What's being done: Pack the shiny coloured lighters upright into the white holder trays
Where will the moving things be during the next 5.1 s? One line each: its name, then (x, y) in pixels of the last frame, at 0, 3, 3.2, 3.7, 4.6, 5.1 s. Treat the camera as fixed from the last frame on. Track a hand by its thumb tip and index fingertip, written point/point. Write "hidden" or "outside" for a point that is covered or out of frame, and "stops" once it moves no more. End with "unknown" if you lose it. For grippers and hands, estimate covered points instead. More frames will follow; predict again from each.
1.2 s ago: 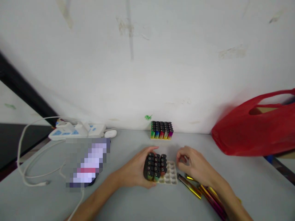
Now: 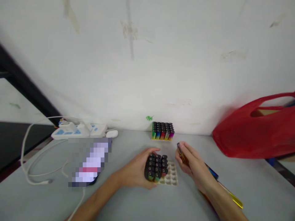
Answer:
bronze and gold lighter: (183, 155) (176, 158) (175, 156) (172, 154) (167, 178) (165, 179)
right hand: (178, 142)/(180, 156) (173, 147)/(176, 166) (174, 146)/(171, 161) (171, 155)/(168, 156) (164, 185)/(165, 180) (162, 185)/(163, 180)

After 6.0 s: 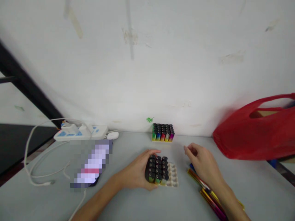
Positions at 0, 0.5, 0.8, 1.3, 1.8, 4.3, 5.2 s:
silver and gold lighter: (195, 178) (194, 176) (184, 168) (179, 151) (182, 152) hidden (171, 157)
right hand: (184, 147)/(186, 155) (193, 173)/(192, 171) (181, 158)/(186, 163) (181, 149)/(175, 146) (181, 154)/(182, 154) unknown

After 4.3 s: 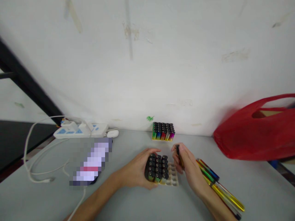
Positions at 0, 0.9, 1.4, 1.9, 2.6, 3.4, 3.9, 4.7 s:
blue and gold lighter: (209, 169) (209, 169) (209, 169) (209, 169) (188, 153) (188, 150) (185, 154) (185, 155)

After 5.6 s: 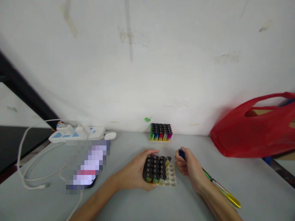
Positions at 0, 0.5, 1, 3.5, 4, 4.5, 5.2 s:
blue and gold lighter: (183, 155) (178, 151) (173, 163) hidden (170, 163) (168, 165) (168, 165)
green and gold lighter: (206, 174) (206, 174) (206, 174) (206, 174) (206, 174) (206, 174) (201, 169)
right hand: (177, 146)/(183, 161) (176, 144)/(172, 145) (174, 166)/(173, 161) (169, 166)/(168, 163) (168, 166)/(168, 159) (187, 156)/(192, 159) (191, 165)/(198, 166)

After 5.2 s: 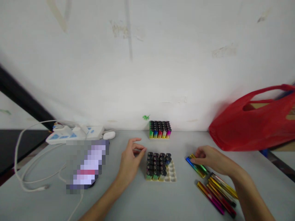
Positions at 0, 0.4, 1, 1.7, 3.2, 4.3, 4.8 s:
green and gold lighter: (200, 164) (194, 149) (187, 147) (184, 149) (180, 152) stops
left hand: (146, 147)/(141, 140) (143, 153)/(142, 142) (146, 145)/(146, 149) (159, 193)/(157, 144) (156, 189)/(159, 156) stops
right hand: (191, 160)/(197, 161) (187, 141)/(193, 147) (184, 142)/(182, 140) (181, 138)/(179, 153) (176, 141)/(182, 159) (175, 142)/(180, 160) (174, 143)/(180, 160)

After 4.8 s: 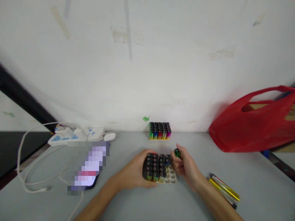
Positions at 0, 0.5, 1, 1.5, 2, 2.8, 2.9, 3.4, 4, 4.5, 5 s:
green and gold lighter: (178, 154) (178, 155) (180, 150) (176, 157) (171, 167) (169, 167) stops
blue and gold lighter: (195, 171) (195, 171) (195, 171) (195, 171) (195, 171) (195, 171) (195, 171) (195, 171) (185, 163) (180, 151) (180, 153)
right hand: (174, 144)/(180, 162) (174, 147)/(180, 161) (177, 139)/(176, 154) (175, 150)/(173, 154) (169, 172)/(167, 166) (167, 169)/(167, 166) (167, 168)/(166, 164) (183, 145)/(187, 149) (179, 157)/(185, 160) (174, 146)/(177, 153) (178, 140)/(179, 159)

